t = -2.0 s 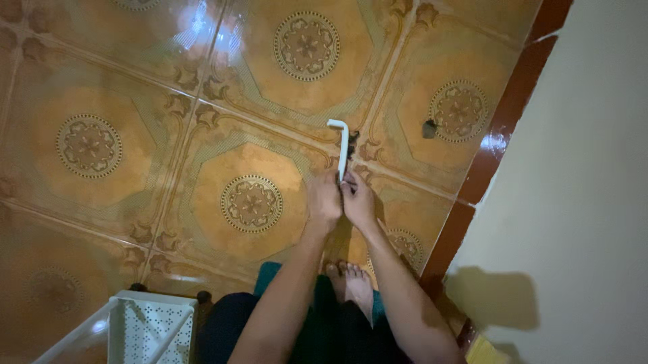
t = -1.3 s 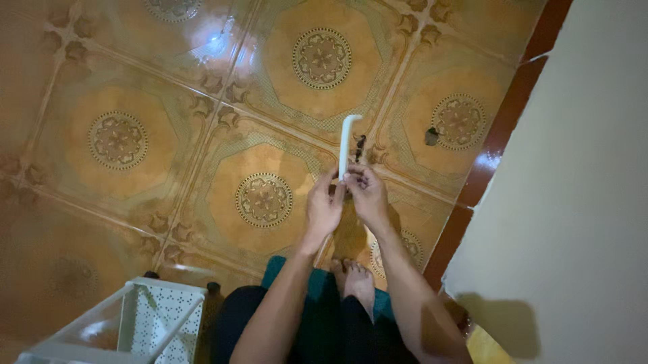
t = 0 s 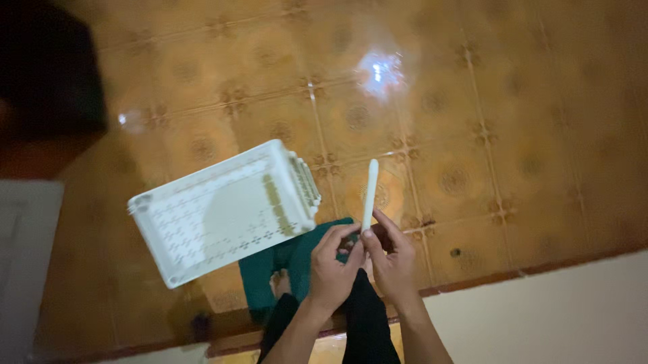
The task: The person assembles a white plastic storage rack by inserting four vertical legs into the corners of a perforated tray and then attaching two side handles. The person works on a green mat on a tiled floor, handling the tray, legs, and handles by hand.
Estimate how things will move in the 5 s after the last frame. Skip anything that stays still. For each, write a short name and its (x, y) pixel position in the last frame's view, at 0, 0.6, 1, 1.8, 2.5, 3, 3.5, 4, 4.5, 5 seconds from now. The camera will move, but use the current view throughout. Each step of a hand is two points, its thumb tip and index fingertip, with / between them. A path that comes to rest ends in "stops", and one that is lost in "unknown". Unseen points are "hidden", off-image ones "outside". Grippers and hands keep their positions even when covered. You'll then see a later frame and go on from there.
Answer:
white U-shaped plastic handle: (370, 200) (165, 259) (129, 255) (129, 250) (135, 245) (138, 245) (135, 247) (127, 252) (125, 264) (117, 274)
left hand: (362, 242)/(357, 225) (166, 302)/(164, 287) (127, 287)/(129, 272) (122, 284)/(124, 273) (155, 293)/(143, 284) (158, 301)/(148, 288) (152, 304)/(145, 289) (146, 304)/(138, 288) (111, 267)/(103, 253) (103, 242)/(95, 225)
right hand: (367, 233)/(372, 210) (164, 289)/(168, 264) (126, 273)/(131, 253) (123, 265)/(129, 243) (122, 260)/(127, 242) (120, 260)/(124, 244) (120, 263)/(126, 244) (116, 269)/(121, 251) (121, 249)/(120, 227) (114, 236)/(106, 221)

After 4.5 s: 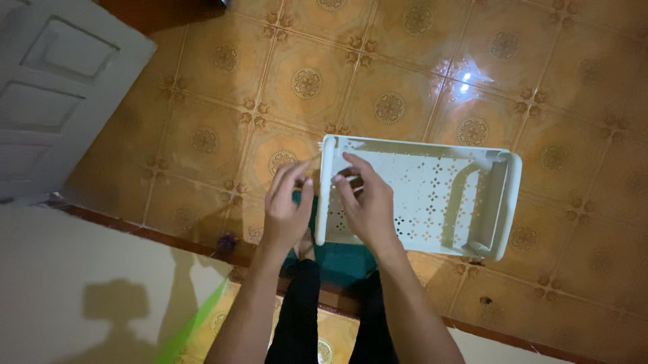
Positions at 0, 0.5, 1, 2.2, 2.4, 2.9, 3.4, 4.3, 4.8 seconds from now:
white U-shaped plastic handle: (324, 190) (321, 199) (321, 197) (359, 182) (362, 179) (379, 189) (398, 361) stops
white tiered plastic storage rack: (417, 196) (417, 196) (417, 196) (402, 191) (395, 184) (386, 185) (369, 145) stops
left hand: (308, 183)/(308, 165) (324, 159)/(331, 140) (320, 157)/(327, 139) (346, 207)/(335, 177) (345, 202)/(340, 169) (355, 206)/(354, 172) (444, 286)/(460, 262) (485, 297)/(499, 288) (484, 284)/(489, 281)
right hand: (338, 178)/(345, 154) (336, 160)/(340, 142) (334, 156)/(337, 140) (490, 243)/(523, 228) (486, 251)/(512, 233) (483, 261)/(509, 245) (490, 296)/(524, 293) (495, 312)/(506, 316) (490, 294)/(493, 292)

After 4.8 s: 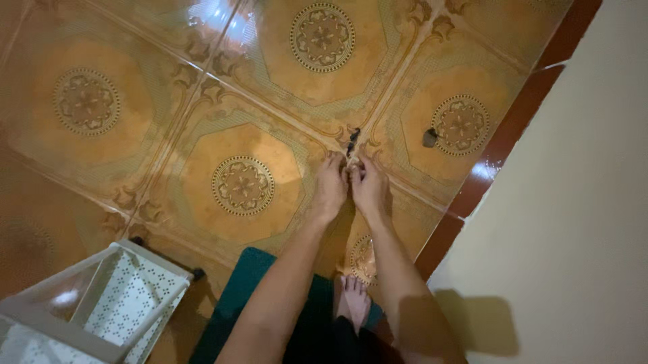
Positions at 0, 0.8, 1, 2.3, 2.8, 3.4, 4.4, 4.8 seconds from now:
small black clip: (350, 148) (345, 156) (344, 159) outside outside outside outside outside
left hand: (343, 167)/(344, 155) (342, 164)/(340, 156) (336, 166)/(333, 153) outside outside outside outside outside
right hand: (355, 169)/(361, 154) (348, 166)/(349, 162) (348, 171)/(349, 157) outside outside outside outside outside

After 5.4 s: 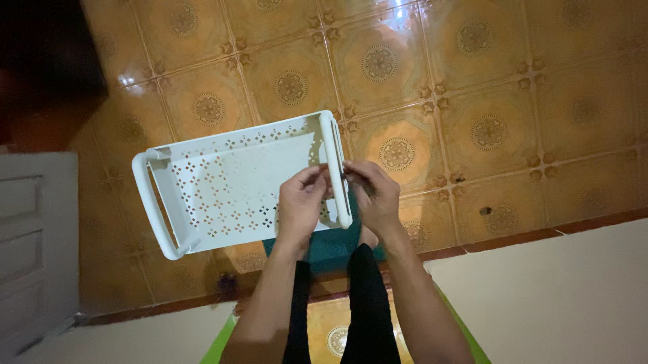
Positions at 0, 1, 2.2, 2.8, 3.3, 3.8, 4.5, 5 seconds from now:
small black clip: (343, 174) (330, 188) stops
small black clip: (460, 180) (460, 180) (447, 194) (442, 196) (448, 200) (429, 195) (328, 235) (230, 224)
left hand: (329, 172)/(333, 166) (464, 222)/(474, 207) (463, 203)/(469, 200) (464, 201)/(469, 197) (474, 209)/(483, 204) (446, 214)/(449, 210) (294, 280)/(295, 266) (148, 268)/(135, 256)
right hand: (351, 178)/(348, 162) (477, 227)/(498, 227) (472, 207)/(484, 202) (466, 208)/(471, 205) (476, 215)/(479, 214) (450, 219)/(451, 213) (302, 280)/(304, 271) (151, 269)/(152, 260)

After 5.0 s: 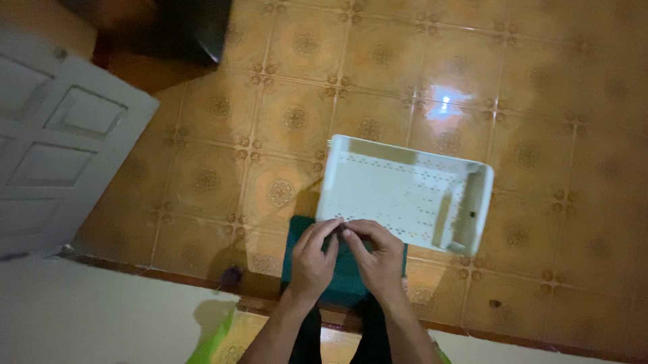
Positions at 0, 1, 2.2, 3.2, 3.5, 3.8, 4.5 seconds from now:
small black clip: (341, 227) (274, 156) (271, 157) (274, 159) (275, 160) (275, 163) (266, 142)
left hand: (339, 232)/(337, 217) (268, 163)/(273, 151) (267, 161)/(272, 151) (265, 161)/(272, 152) (265, 163)/(272, 154) (269, 163)/(275, 154) (275, 182)/(261, 166)
right hand: (348, 232)/(348, 224) (285, 159)/(284, 157) (280, 160)/(281, 160) (283, 165)/(285, 165) (282, 165)/(284, 166) (281, 165)/(283, 168) (369, 188)/(393, 176)

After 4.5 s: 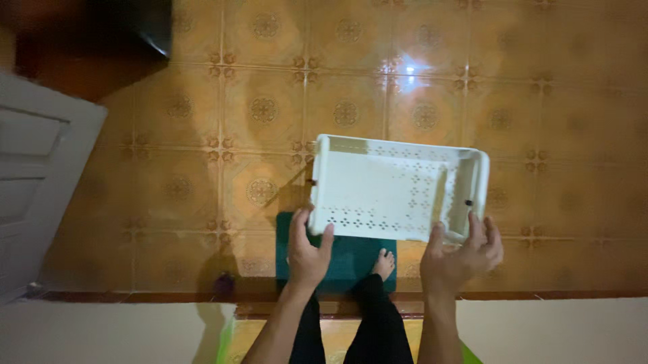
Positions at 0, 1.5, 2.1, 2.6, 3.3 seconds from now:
white U-shaped plastic handle: (319, 185) (359, 205) (376, 214) stops
white tiered plastic storage rack: (399, 190) (426, 197) stops
small black clip: (469, 202) (506, 212) stops
small black clip: (312, 182) (347, 199) (370, 214) stops
left hand: (332, 226)/(311, 208) (357, 226)/(345, 209) (389, 239)/(354, 224) (422, 251)/(408, 228) (424, 252)/(415, 229)
right hand: (441, 225)/(476, 216) (474, 226)/(504, 206) (451, 235)/(488, 223) (429, 257)/(445, 230) (423, 255)/(445, 229)

